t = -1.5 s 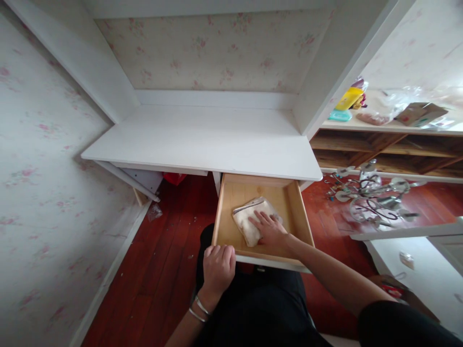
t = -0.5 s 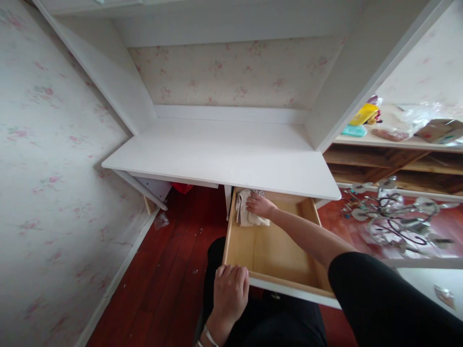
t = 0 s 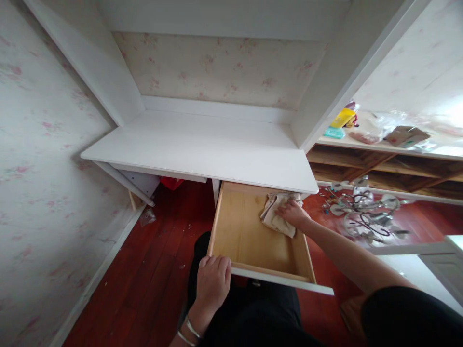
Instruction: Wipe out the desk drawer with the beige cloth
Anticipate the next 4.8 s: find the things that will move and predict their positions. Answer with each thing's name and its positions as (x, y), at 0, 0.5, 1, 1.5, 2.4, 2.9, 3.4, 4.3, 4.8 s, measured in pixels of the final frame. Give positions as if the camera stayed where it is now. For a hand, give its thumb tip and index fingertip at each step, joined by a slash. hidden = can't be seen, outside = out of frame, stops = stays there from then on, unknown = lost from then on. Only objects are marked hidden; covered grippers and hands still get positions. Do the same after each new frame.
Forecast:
beige cloth: (281, 214) (275, 255) (263, 257) (224, 232) (230, 203) (235, 199) (274, 205) (261, 251) (243, 224)
right hand: (284, 215)/(277, 215) (293, 259)/(287, 257) (267, 257)/(260, 253) (224, 231)/(220, 234) (236, 211)/(226, 203) (234, 203)/(228, 200) (276, 210)/(269, 206) (255, 250)/(254, 250) unknown

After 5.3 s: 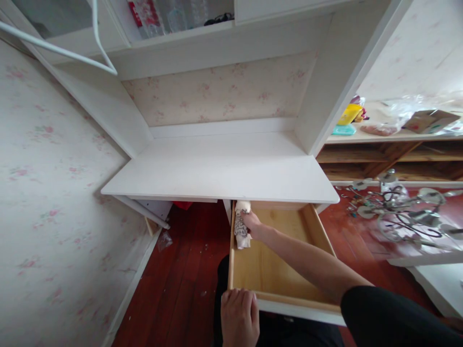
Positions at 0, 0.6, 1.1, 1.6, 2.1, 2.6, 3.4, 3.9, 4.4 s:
beige cloth: (242, 224) (237, 218) (268, 221) (307, 242) (276, 273) (242, 228) (230, 225) (228, 219) (229, 280)
left hand: (249, 297)/(254, 303) (249, 296)/(255, 301) (250, 297)/(255, 302) (253, 297)/(256, 301) (251, 297)/(255, 299) (249, 298)/(253, 304) (250, 298)/(255, 302) (247, 303)/(255, 299) (210, 305)/(211, 293)
right hand: (241, 211)/(239, 213) (246, 225)/(237, 217) (273, 225)/(267, 225) (316, 252)/(310, 250) (269, 265)/(273, 272) (238, 212)/(239, 216) (229, 239)/(222, 224) (232, 233)/(222, 222) (237, 300)/(233, 290)

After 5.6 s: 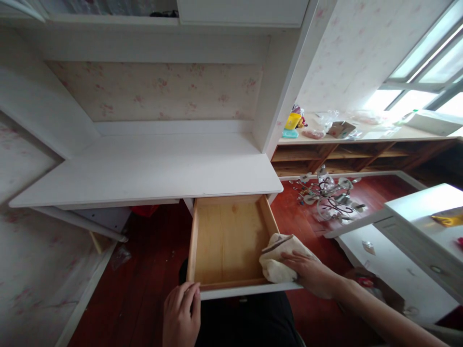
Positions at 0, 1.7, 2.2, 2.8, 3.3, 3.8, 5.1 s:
beige cloth: (284, 258) (272, 262) (227, 265) (177, 269) (187, 214) (167, 306) (300, 269)
wooden drawer with white front: (234, 244) (234, 244) (237, 246) (237, 245) (235, 247) hidden (234, 234)
left hand: (199, 293)/(200, 283) (195, 298)/(198, 287) (176, 310)/(177, 297) (175, 302)/(173, 303) (175, 301)/(175, 296) unknown
right hand: (302, 277)/(279, 263) (281, 276)/(269, 266) unknown

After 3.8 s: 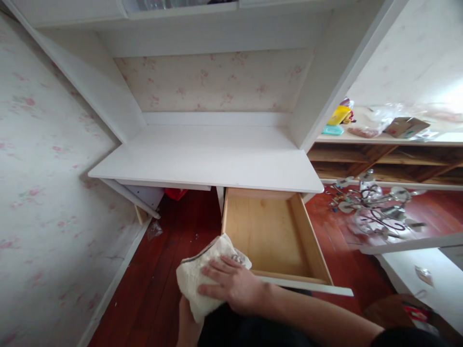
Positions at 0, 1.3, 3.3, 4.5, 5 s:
beige cloth: (210, 276) (340, 276) (280, 204) (259, 204) (292, 199)
wooden drawer with white front: hidden (271, 226) (263, 187) stops
right hand: (221, 296)/(200, 289) (366, 312)/(342, 290) (279, 199)/(281, 195) (262, 198)/(264, 195) (291, 195)/(294, 191)

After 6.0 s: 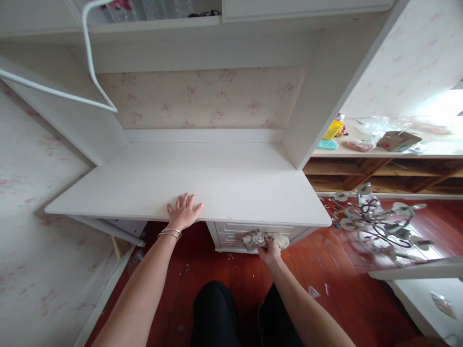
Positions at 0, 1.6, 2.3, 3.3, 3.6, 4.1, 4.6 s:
beige cloth: (264, 241) hidden (253, 234) (281, 235) (290, 235) (217, 234) (274, 242)

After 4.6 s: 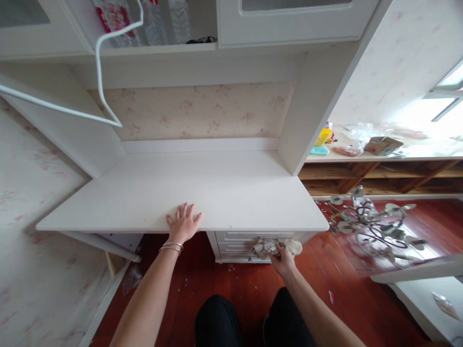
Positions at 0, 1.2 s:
beige cloth: (276, 249) (262, 250)
right hand: (272, 242)/(275, 237) (260, 246)/(263, 243)

